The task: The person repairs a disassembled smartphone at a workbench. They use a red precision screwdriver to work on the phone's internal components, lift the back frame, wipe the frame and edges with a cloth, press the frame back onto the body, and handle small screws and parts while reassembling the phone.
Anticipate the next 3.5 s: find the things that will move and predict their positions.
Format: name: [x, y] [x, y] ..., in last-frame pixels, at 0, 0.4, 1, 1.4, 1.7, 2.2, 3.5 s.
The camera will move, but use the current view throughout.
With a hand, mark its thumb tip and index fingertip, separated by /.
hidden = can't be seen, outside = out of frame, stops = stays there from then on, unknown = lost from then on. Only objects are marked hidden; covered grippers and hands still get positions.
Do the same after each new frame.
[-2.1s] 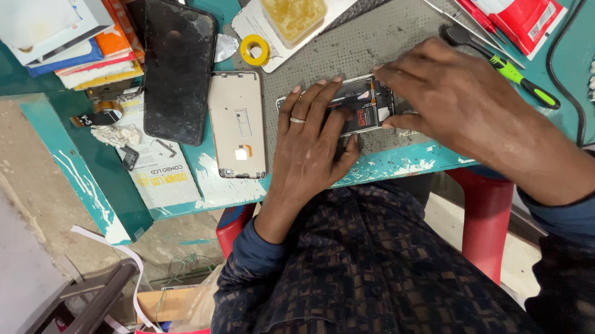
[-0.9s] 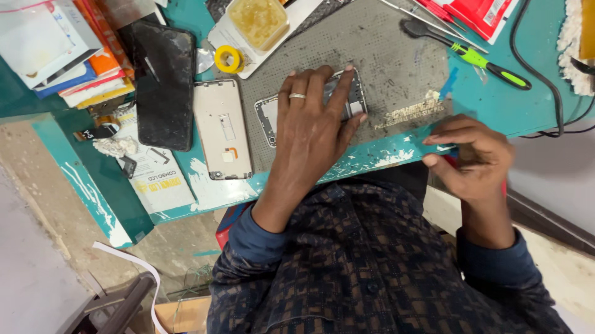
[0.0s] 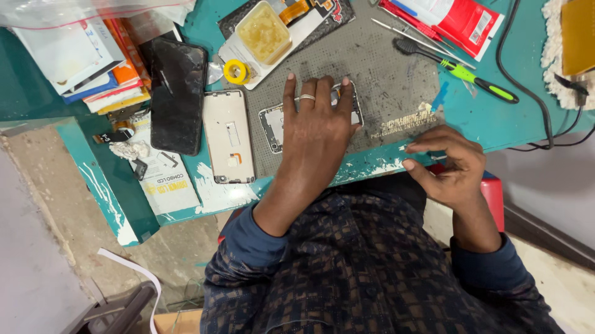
red precision screwdriver: [412, 21] [412, 21] [412, 21] hidden hidden hidden [400, 14]
left hand: [357, 129]/[346, 81] [346, 109]/[343, 81] [367, 123]/[352, 78] [277, 166]/[270, 166] [234, 161]/[228, 152] [220, 164]/[223, 160] [227, 173]/[234, 190]
right hand: [406, 156]/[415, 148] [410, 154]/[418, 145] [419, 143]/[427, 136] [455, 119]/[472, 119] [478, 118]/[478, 116] [462, 128]/[467, 130] [449, 46]/[446, 42]

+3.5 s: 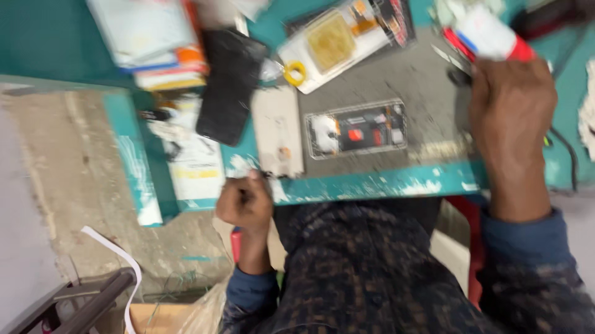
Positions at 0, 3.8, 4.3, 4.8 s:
red precision screwdriver: [461, 47] [467, 162] [467, 161] [491, 156]
right hand: [486, 84]/[484, 80] [445, 177]/[464, 177] [444, 176]/[466, 176] [475, 164]/[502, 147]

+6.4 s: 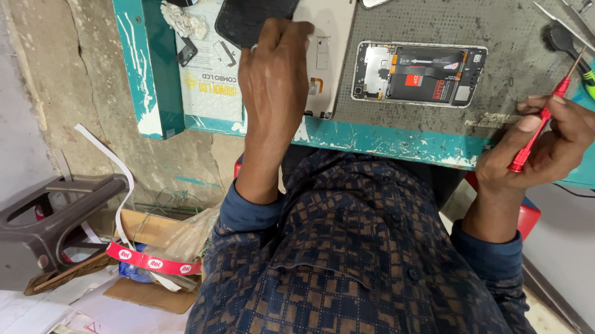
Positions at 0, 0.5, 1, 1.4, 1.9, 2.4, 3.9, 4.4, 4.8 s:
red precision screwdriver: [545, 115] [544, 115] [539, 116] [538, 117] [545, 119] [544, 120] [565, 145] [517, 173] [504, 189]
left hand: [302, 39]/[304, 32] [316, 40]/[312, 40] [312, 45]/[311, 40] [304, 57]/[300, 56] [277, 72]/[275, 67] [305, 72]/[298, 68] [364, 142]/[346, 104] [416, 168]/[409, 135] [409, 170]/[403, 141]
right hand: [532, 115]/[556, 101] [531, 115]/[555, 100] [525, 114]/[547, 102] [526, 115]/[551, 99] [536, 115]/[550, 101] [538, 117]/[550, 102] [543, 132]/[571, 121] [471, 175]/outside [463, 182]/[588, 206]

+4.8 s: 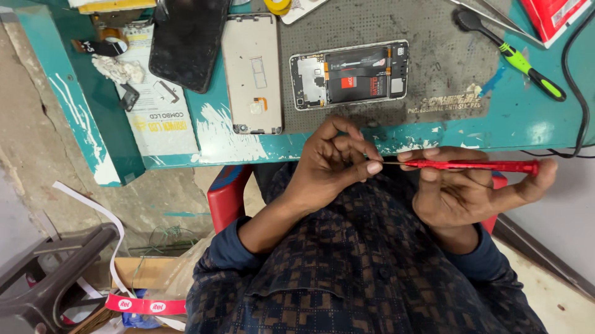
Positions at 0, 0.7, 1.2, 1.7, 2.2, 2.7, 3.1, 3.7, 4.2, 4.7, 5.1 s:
red precision screwdriver: [463, 165] [458, 164] [469, 75] [439, 68] [438, 69] [441, 65] [438, 63] [445, 65] [452, 69] [442, 67] [433, 65]
left hand: [374, 164]/[361, 139] [379, 165]/[364, 140] [398, 91]/[399, 62] [384, 89]/[404, 49] [387, 88]/[404, 49] [390, 88]/[399, 50] [391, 88]/[398, 44] [393, 89]/[398, 42] [393, 91]/[399, 46] [380, 105]/[395, 73] [386, 101]/[395, 70]
right hand: [427, 165]/[538, 167] [428, 165]/[532, 169] [439, 91]/[529, 71] [421, 80]/[470, 56] [422, 79]/[467, 59] [424, 78]/[473, 53] [423, 79]/[465, 54] [428, 79]/[471, 50] [426, 79]/[479, 56] [428, 71]/[461, 59] [417, 67]/[449, 51]

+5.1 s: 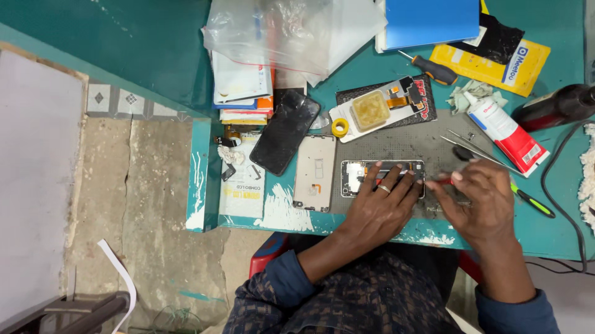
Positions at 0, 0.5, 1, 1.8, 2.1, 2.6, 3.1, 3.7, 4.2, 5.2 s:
red precision screwdriver: [445, 181] [447, 181] [444, 173] [447, 173] [442, 174] [447, 180] [448, 186] [485, 200] [481, 187] [474, 184]
left hand: [410, 204]/[416, 182] [409, 213]/[412, 185] [367, 207]/[361, 181] [367, 205]/[360, 179] [366, 205]/[359, 178] [301, 177]/[294, 159] [302, 176]/[300, 169] [310, 159]/[304, 156] [316, 153]/[311, 151] [384, 180]/[363, 160]
right hand: [433, 182]/[455, 172] [433, 179]/[457, 174] [435, 175]/[453, 166] [439, 174]/[458, 168] [436, 175]/[451, 167] [440, 182]/[456, 177] [441, 183]/[457, 184] [480, 204]/[526, 203] [474, 193]/[515, 187] [473, 188]/[511, 181]

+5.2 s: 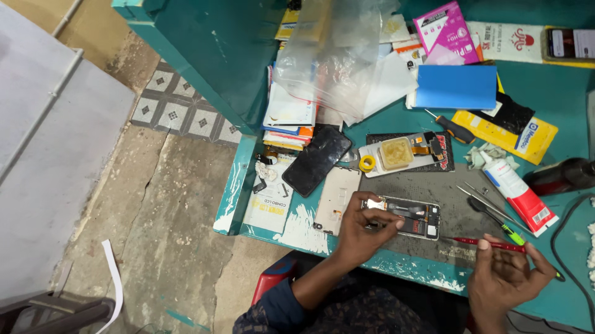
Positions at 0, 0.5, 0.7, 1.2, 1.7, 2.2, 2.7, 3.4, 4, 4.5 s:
red precision screwdriver: [485, 244] [491, 260] [486, 260] [478, 261] [491, 271] [469, 265] [472, 270] [478, 261] [482, 248] [485, 249]
left hand: [398, 223]/[380, 201] [414, 238]/[398, 214] [418, 242]/[403, 218] [419, 250]/[407, 227] [400, 244]/[388, 211] [400, 249]/[392, 217] [405, 254]/[399, 224] [410, 253]/[402, 227] [410, 245]/[399, 224] [416, 242]/[401, 220]
right hand: [484, 248]/[522, 247] [488, 263]/[533, 269] [484, 263]/[528, 267] [479, 263]/[523, 268] [488, 269]/[548, 281] [465, 265]/[525, 273] [466, 269]/[525, 276] [472, 264]/[530, 264] [479, 248]/[532, 248] [475, 249]/[539, 251]

